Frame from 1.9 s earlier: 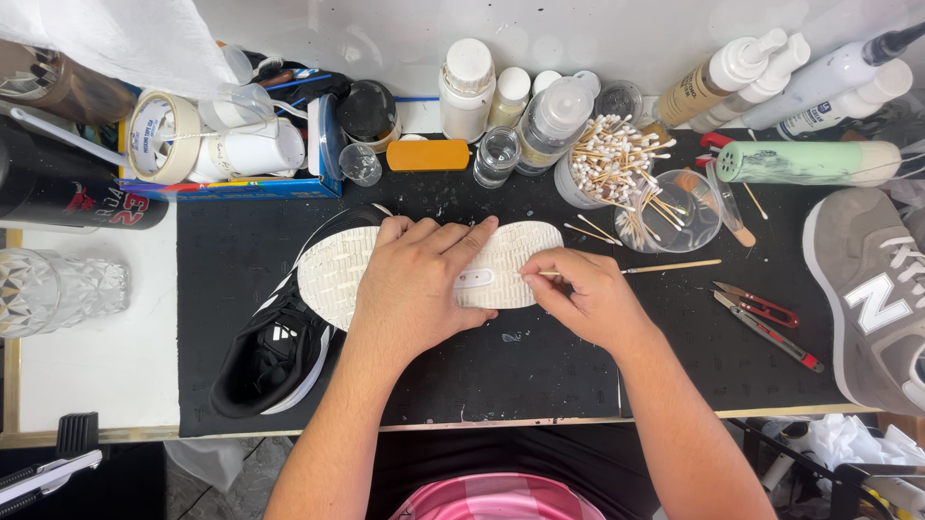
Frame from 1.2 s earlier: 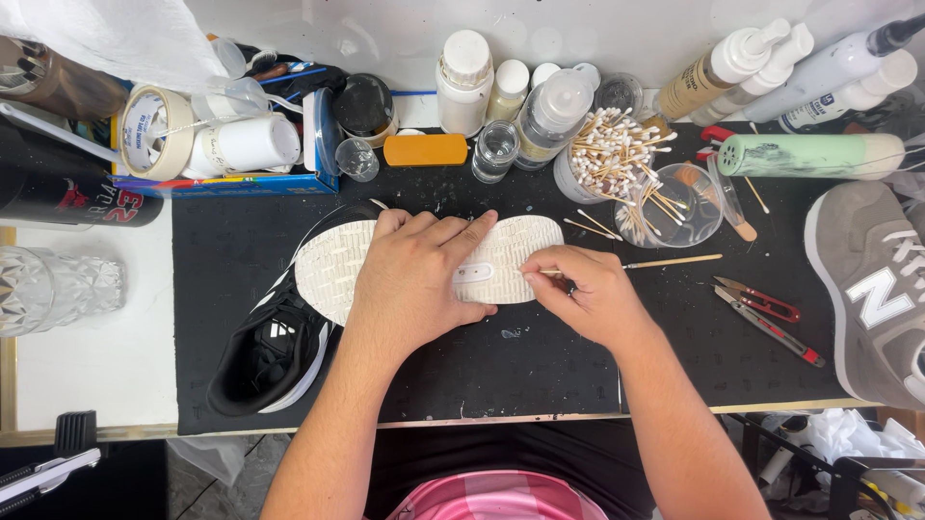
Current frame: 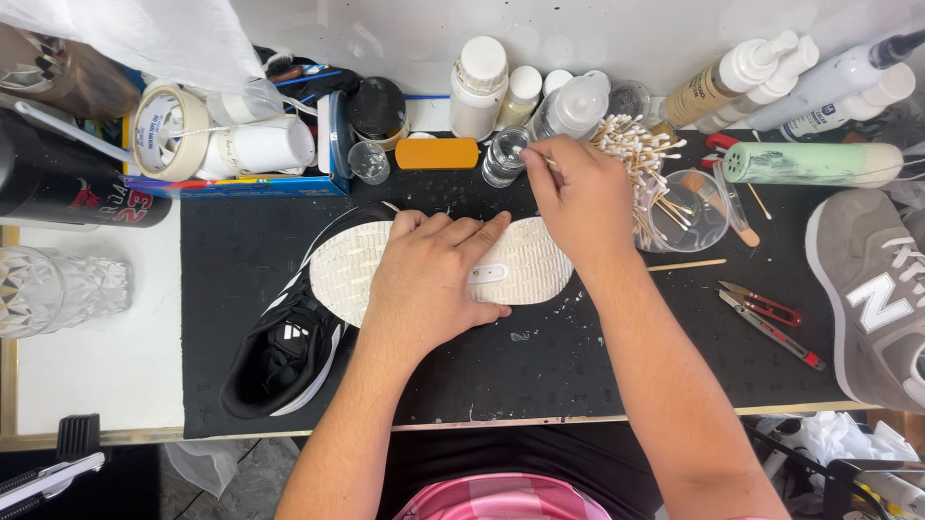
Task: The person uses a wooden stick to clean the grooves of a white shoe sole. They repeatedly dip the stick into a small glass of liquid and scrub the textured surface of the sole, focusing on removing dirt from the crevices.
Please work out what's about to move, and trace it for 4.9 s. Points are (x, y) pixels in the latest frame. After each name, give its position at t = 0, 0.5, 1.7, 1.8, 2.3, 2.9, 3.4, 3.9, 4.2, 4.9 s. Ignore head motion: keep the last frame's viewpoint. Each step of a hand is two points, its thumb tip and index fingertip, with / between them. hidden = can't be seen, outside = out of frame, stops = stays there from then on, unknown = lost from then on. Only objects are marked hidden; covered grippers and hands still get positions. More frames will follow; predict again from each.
wooden cotton swab: (545, 159) (572, 215) (564, 269) (562, 267) (570, 268) (573, 266) (572, 260) (573, 260) (573, 267) (580, 262)
right hand: (529, 154)/(535, 153) (550, 216)/(548, 213) (547, 280)/(546, 267) (545, 278)/(546, 264) (552, 275)/(554, 265) (555, 274)/(559, 265) (558, 268)/(563, 261) stops

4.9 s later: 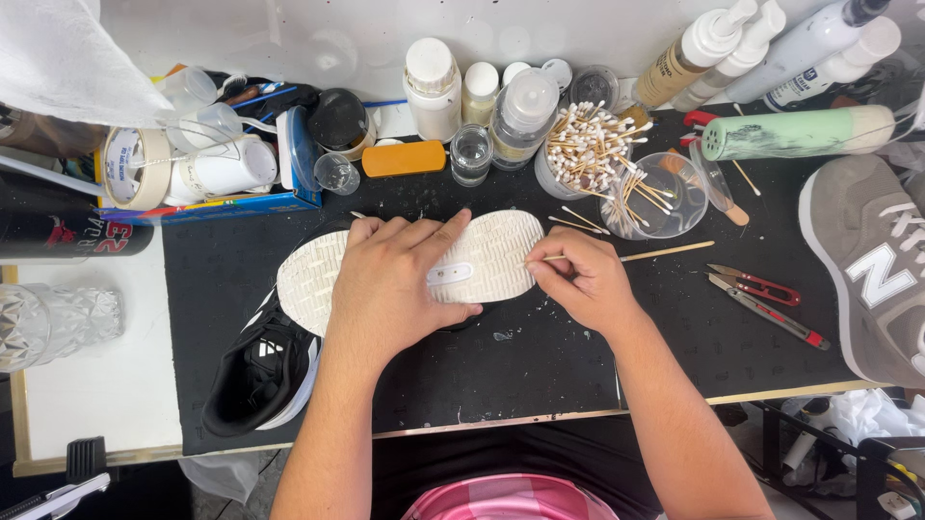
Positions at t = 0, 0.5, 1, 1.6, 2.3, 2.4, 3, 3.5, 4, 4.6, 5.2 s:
wooden cotton swab: (549, 259) (558, 252) (562, 280) (571, 265) (519, 256) (519, 255) (521, 255) (520, 252) (524, 264) (514, 199) (502, 157)
right hand: (532, 267)/(532, 259) (544, 253)/(547, 251) (546, 275)/(548, 267) (559, 265)/(562, 260) (512, 263)/(511, 255) (509, 261)/(510, 254) (510, 264)/(510, 254) (509, 264)/(508, 254) (509, 274)/(509, 262) (510, 211)/(513, 201) (503, 160)/(506, 152)

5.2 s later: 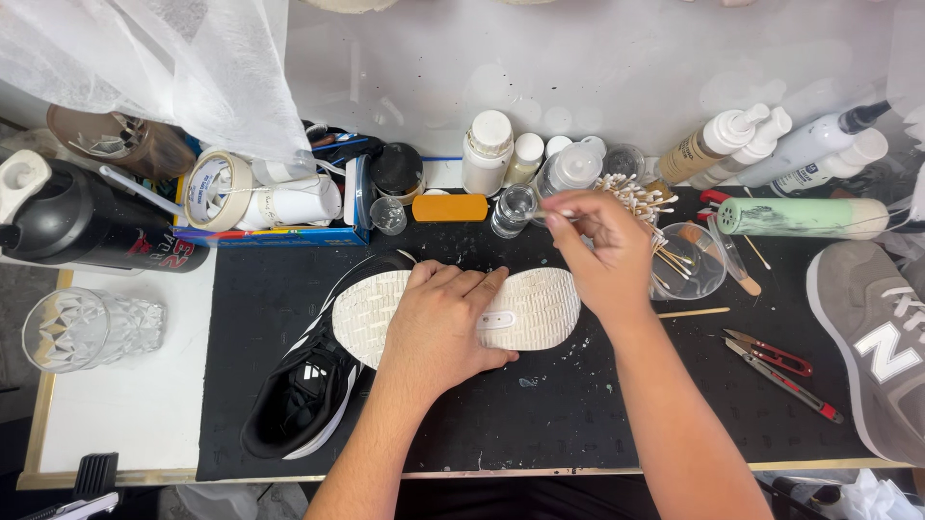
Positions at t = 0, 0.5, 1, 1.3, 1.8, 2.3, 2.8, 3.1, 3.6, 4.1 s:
wooden cotton swab: (552, 217) (569, 310) (558, 301) (558, 302) (564, 303) (561, 303) (558, 299) (560, 302) (554, 302) (533, 205)
right hand: (552, 219)/(557, 212) (567, 318)/(576, 308) (555, 311)/(554, 302) (552, 313)/(551, 302) (551, 312)/(555, 304) (548, 311)/(552, 301) (550, 309)/(552, 298) (548, 311)/(552, 302) (545, 311)/(549, 302) (537, 212)/(539, 206)

